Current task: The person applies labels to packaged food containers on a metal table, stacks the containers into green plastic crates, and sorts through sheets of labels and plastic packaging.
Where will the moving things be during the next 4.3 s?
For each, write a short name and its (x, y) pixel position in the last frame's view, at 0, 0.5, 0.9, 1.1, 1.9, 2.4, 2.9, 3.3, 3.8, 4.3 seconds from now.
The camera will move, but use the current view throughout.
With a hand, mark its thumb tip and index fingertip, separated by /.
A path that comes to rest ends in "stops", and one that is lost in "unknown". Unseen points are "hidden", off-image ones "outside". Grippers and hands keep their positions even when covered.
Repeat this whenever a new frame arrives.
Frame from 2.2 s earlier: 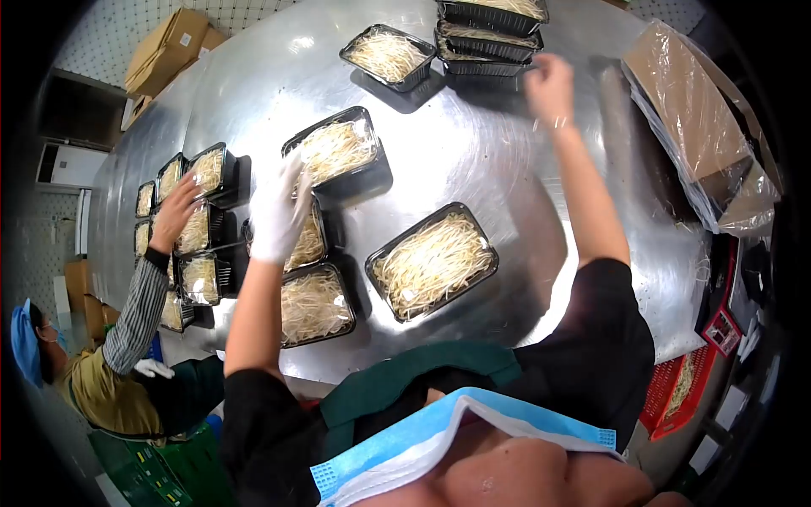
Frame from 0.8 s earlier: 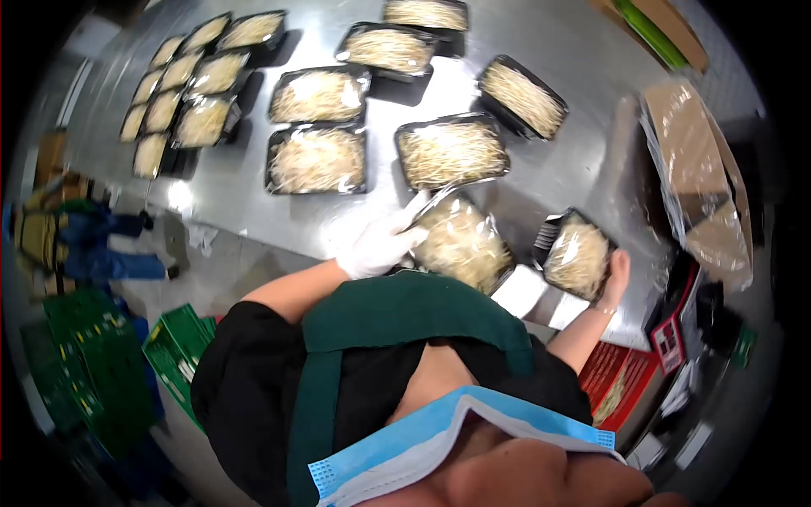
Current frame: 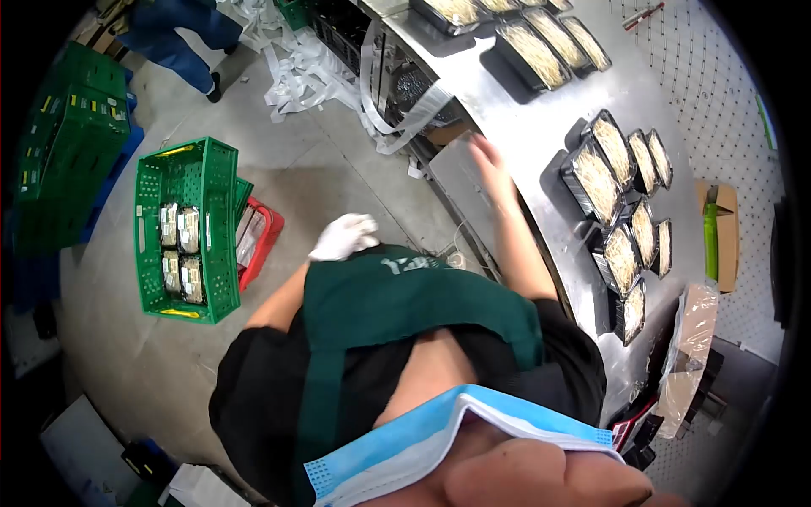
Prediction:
strip of white labels: (424, 112) (409, 104) (359, 131) (376, 131) (445, 118) (554, 158) (554, 170) (587, 152) (590, 132) (621, 149)
left hand: (371, 223)/(373, 228) (260, 234)/(271, 235) (365, 173)/(365, 123) (374, 157)/(388, 146) (467, 158)/(472, 146) (557, 175)/(555, 164) (554, 173)/(557, 167) (579, 141)/(577, 140) (590, 129)/(588, 128) (621, 155)/(617, 154)
right hand: (472, 149)/(477, 139) (457, 85)/(452, 90) (385, 142)/(381, 147) (429, 133)/(432, 136) (486, 151)/(487, 138) (556, 171)/(552, 173) (600, 166)/(609, 172) (595, 152)/(600, 146) (629, 149)/(638, 149) (639, 146)/(639, 146)

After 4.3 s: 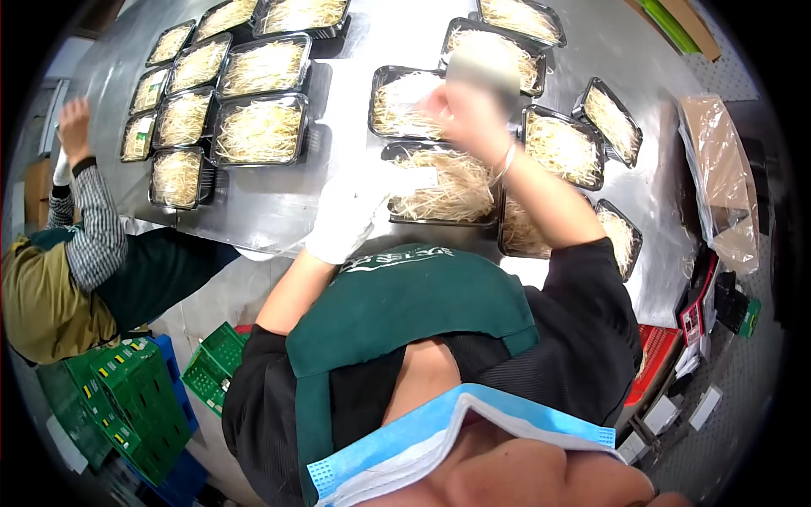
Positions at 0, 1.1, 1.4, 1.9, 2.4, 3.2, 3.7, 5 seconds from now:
strip of white labels: (380, 180) (369, 206) (287, 370) (414, 185) (457, 218) (443, 243) (454, 283) (467, 315)
left hand: (388, 185)/(389, 179) (346, 211)/(362, 200) (208, 408)/(207, 377) (422, 179)/(406, 123) (458, 210)/(457, 204) (445, 248)/(442, 237) (446, 263)/(446, 260) (477, 321)/(483, 302)
right hand: (421, 108)/(425, 102) (460, 64)/(458, 50) outside (468, 163)/(459, 133) (618, 91)/(622, 91) (563, 133)/(573, 128) (464, 293)/(462, 274) (581, 258)/(587, 248)

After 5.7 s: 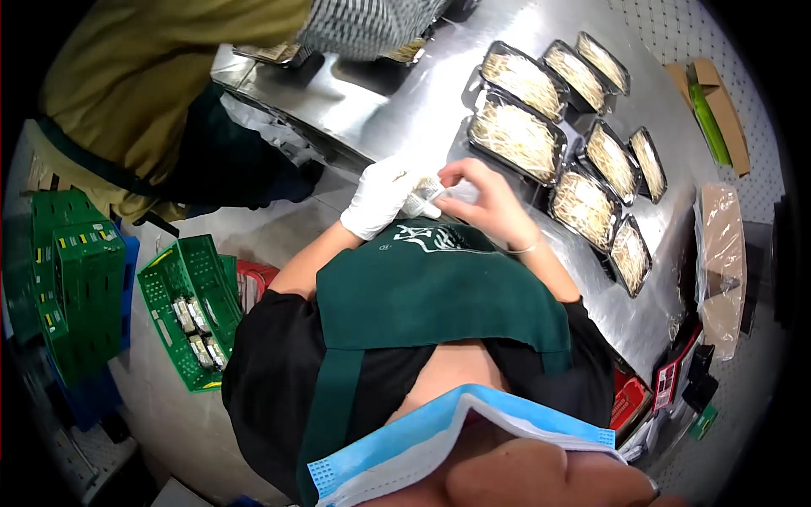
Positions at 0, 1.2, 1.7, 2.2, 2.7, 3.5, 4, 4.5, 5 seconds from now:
strip of white labels: (424, 193) (283, 175) (256, 149) (287, 105) (295, 118) (275, 62) (264, 74) (219, 74) (183, 86)
left hand: (420, 177)/(425, 174) (279, 183)/(285, 181) (242, 144)/(257, 131) (290, 100)/(287, 104) (289, 126)/(298, 119) (269, 63)/(278, 60) (260, 68)/(266, 66) (216, 69)/(221, 67) (180, 80)/(185, 79)
right hand: (443, 204)/(444, 179) (351, 121)/(362, 122) (377, 17)/(398, 14) (302, 101)/(305, 100) (386, 100)/(395, 95) (280, 55)/(281, 51) outside (233, 44)/(242, 43) (220, 50)/(239, 47)

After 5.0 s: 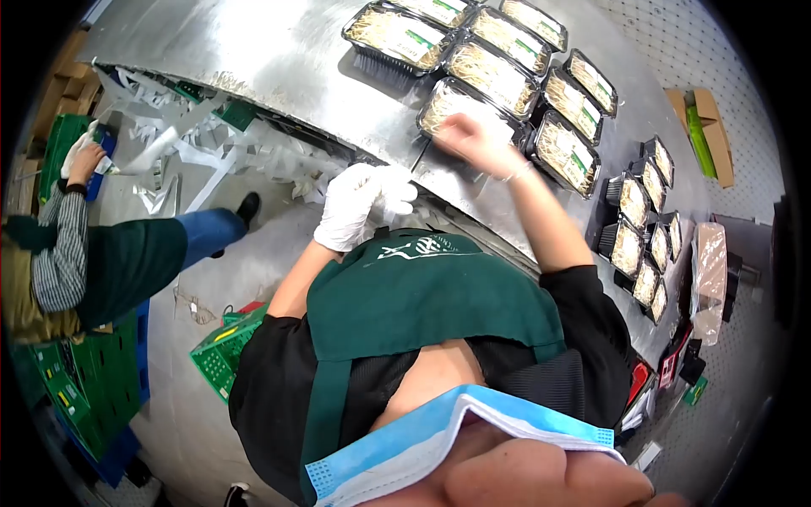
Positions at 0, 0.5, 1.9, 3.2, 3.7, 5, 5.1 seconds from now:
strip of white labels: (393, 193) (402, 156) (347, 92) (386, 23) (381, 70) (310, 140) (304, 121)
left hand: (385, 180)/(390, 178) (402, 146)/(405, 136) (347, 79)/(352, 70) (386, 11)/(394, 16) (384, 62)/(389, 57) (301, 122)/(308, 125) (291, 101)/(304, 106)
right hand: (437, 140)/(441, 131) (482, 56)/(494, 54) outside (386, 22)/(397, 15) outside/(536, 3) (437, 26)/(442, 8) (405, 42)/(407, 18)

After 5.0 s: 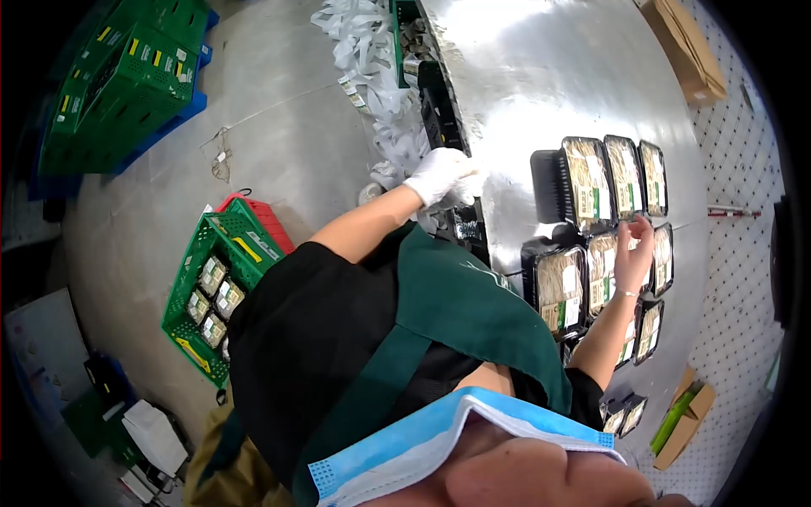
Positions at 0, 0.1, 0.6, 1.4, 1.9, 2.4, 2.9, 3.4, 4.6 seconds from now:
strip of white labels: (466, 185) (477, 168) (477, 131) hidden hidden hidden hidden hidden hidden
sheet of green stickers: hidden hidden hidden hidden outside outside outside outside (468, 60)
left hand: (477, 167)/(476, 173) (489, 147)/(491, 159) (466, 159)/(463, 156) (259, 133)/(264, 137) (238, 62)/(234, 69) outside outside outside (486, 46)/(488, 49)
right hand: (622, 225)/(637, 215) (600, 218)/(618, 204) (468, 141)/(489, 129) (353, 7)/(359, 2) outside outside outside outside (489, 105)/(498, 98)

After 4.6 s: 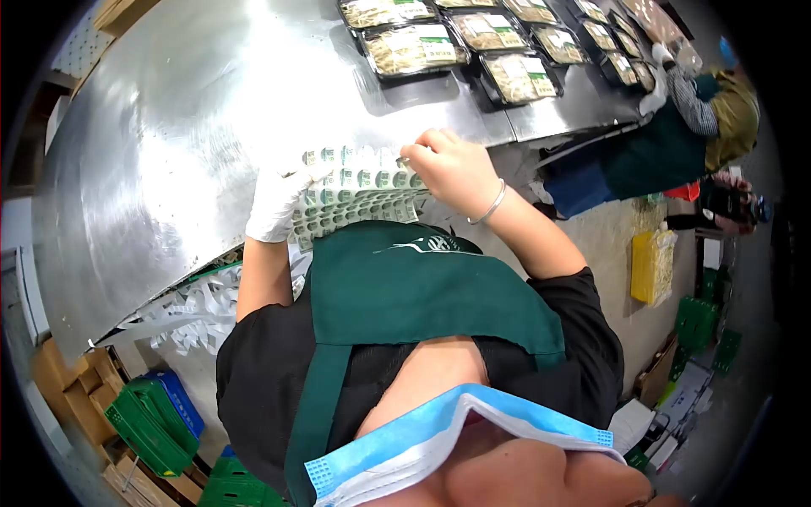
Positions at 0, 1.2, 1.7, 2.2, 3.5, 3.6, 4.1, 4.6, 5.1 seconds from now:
sheet of green stickers: (357, 190) (405, 206) (402, 198) (450, 105) (498, 156) (502, 157) (510, 190) (546, 181) (604, 103)
left hand: (325, 172)/(324, 168) (361, 240)/(354, 237) (360, 228)/(352, 229) (424, 106)/(414, 99) (473, 178)/(470, 179) (474, 175)/(471, 176) (481, 206)/(480, 208) (517, 185)/(515, 186) (587, 96)/(583, 93)
right hand: (420, 163)/(410, 154) outside outside (458, 17)/(443, 11) outside (496, 22)/outside (522, 71)/(519, 53) (560, 42)/(560, 43) (600, 90)/(595, 79)

